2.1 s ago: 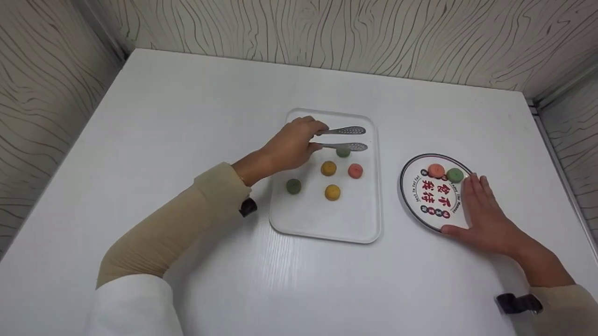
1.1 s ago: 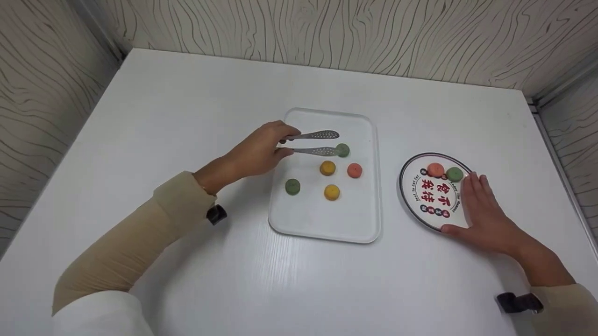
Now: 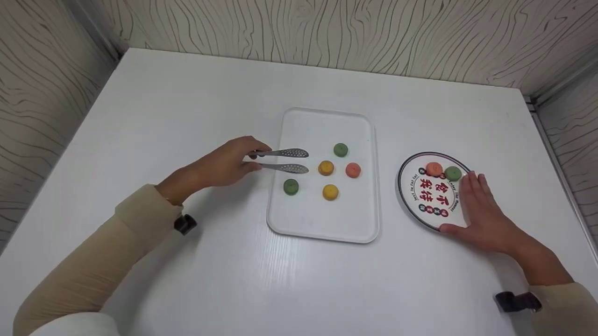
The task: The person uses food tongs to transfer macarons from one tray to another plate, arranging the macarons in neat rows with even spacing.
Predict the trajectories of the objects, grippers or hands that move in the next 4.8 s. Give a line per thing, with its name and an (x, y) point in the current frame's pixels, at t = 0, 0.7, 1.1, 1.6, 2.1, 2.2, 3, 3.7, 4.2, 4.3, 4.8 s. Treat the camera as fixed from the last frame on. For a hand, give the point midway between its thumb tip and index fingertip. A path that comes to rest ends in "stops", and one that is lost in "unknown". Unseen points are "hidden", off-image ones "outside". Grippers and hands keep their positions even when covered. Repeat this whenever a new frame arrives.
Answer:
metal food tongs: (267, 159) (255, 168) (251, 170) (251, 173) (254, 174) (254, 174) (258, 175) stops
left hand: (272, 170) (257, 178) (255, 179) (255, 182) (258, 185) (258, 186) (261, 185) stops

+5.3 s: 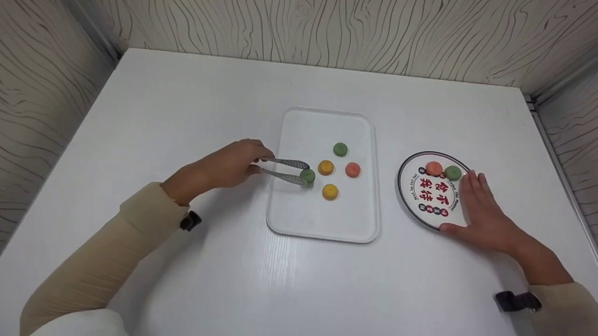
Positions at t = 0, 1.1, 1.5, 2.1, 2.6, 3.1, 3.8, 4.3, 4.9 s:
metal food tongs: (270, 165) (293, 156) (300, 154) (316, 151) (336, 146) (353, 144) (372, 142) (383, 145) (390, 148)
green macaron: (307, 175) (330, 168) (337, 167) (354, 165) (372, 161) (389, 158) (407, 157) (415, 160) (416, 163)
left hand: (273, 177) (297, 168) (304, 165) (321, 162) (339, 157) (355, 155) (374, 153) (385, 156) (392, 156)

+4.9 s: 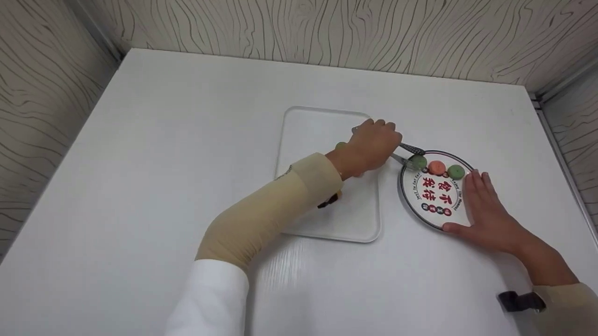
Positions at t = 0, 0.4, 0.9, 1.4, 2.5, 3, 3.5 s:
metal food tongs: (392, 147) (395, 148) (400, 151) (400, 151) (400, 145) (387, 136) (378, 134)
left hand: (394, 156) (398, 156) (403, 158) (404, 159) (401, 155) (392, 146) (383, 143)

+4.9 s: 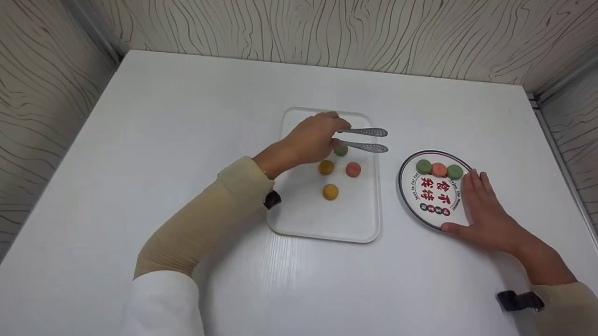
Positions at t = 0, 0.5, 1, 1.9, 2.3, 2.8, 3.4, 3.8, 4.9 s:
metal food tongs: (347, 136) (328, 140) (314, 145) (289, 153) (283, 157) (281, 161) (284, 163) stops
left hand: (352, 148) (334, 151) (321, 156) (297, 164) (291, 167) (290, 171) (294, 173) stops

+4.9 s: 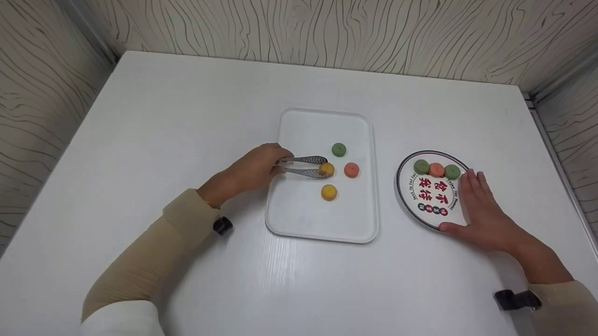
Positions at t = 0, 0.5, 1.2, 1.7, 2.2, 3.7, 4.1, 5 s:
metal food tongs: (287, 165) (290, 163) (303, 161) (318, 159) (333, 159) (386, 162) (397, 164) (419, 172)
yellow macaron: (326, 170) (329, 169) (342, 167) (357, 167) (374, 169) (425, 171) (434, 174) (452, 183)
left hand: (297, 174) (298, 173) (310, 172) (324, 170) (340, 171) (389, 171) (400, 174) (423, 183)

